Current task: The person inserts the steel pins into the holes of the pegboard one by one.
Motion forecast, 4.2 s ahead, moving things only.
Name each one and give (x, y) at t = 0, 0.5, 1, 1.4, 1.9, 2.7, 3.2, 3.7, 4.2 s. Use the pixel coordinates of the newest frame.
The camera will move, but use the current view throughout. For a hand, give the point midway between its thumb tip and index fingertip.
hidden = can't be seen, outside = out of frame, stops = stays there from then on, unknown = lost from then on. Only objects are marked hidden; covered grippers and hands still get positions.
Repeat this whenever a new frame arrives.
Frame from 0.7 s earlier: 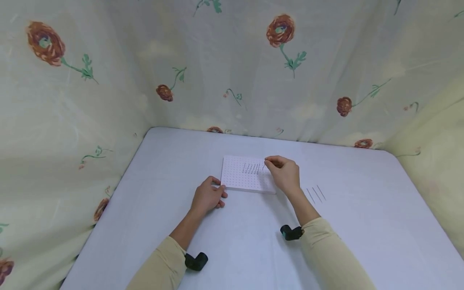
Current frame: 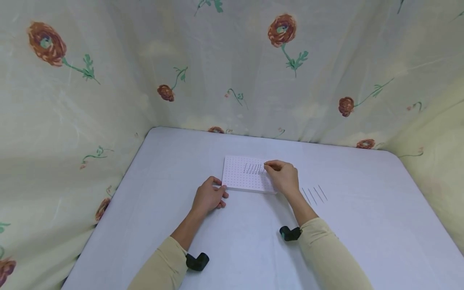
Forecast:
right hand: (268, 164) (267, 167) (271, 166) (287, 166) (312, 176) (329, 196) stops

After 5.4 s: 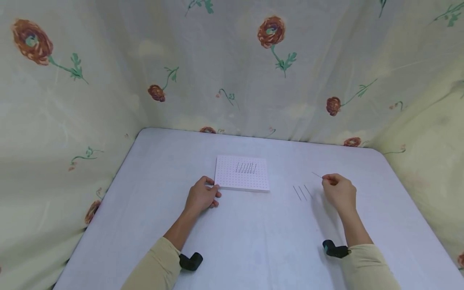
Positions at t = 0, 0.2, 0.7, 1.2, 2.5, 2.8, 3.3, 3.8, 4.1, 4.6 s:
thin steel pin: (317, 175) (315, 172) (309, 174) (304, 173) (267, 169) (263, 170) (259, 169) stops
right hand: (323, 177) (323, 174) (316, 170) (308, 163) (270, 161) (267, 162) (264, 164) stops

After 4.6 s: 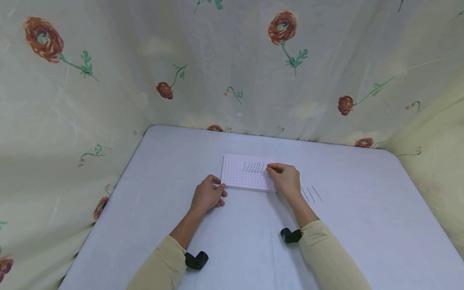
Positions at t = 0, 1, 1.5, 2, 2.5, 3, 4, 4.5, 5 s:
thin steel pin: (318, 194) (318, 194) (318, 194) (318, 194) (318, 192) (318, 194) (313, 178) (311, 177) (305, 174)
right hand: (271, 166) (315, 175) (326, 194) (325, 200) (323, 202) (322, 200) (320, 177) (319, 173) (313, 167)

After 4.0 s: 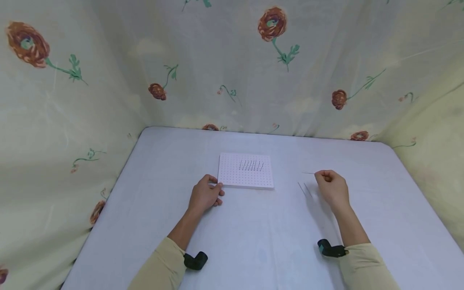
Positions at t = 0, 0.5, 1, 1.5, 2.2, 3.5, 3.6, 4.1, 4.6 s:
thin steel pin: (309, 173) (308, 172) (301, 169) (291, 166) (274, 162) (265, 166) stops
right hand: (317, 172) (316, 169) (309, 162) (296, 157) (280, 153) (269, 159) (269, 159) (268, 161) (276, 162)

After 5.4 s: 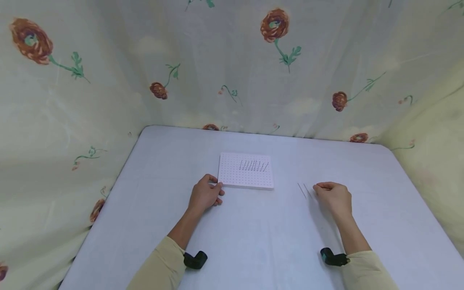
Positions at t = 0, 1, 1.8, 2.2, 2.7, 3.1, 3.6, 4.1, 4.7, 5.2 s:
thin steel pin: (307, 190) (307, 190) (308, 189) (310, 186) (310, 187) (303, 183) (299, 181) (288, 171) (276, 165) (270, 167)
right hand: (315, 184) (315, 199) (312, 198) (312, 195) (312, 184) (310, 178) (307, 171) (296, 161) (283, 157) (276, 159)

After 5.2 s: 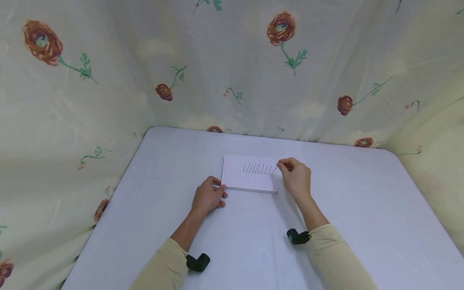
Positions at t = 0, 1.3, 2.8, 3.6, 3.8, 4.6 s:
right hand: (280, 162) (276, 165) (312, 184) (312, 201) stops

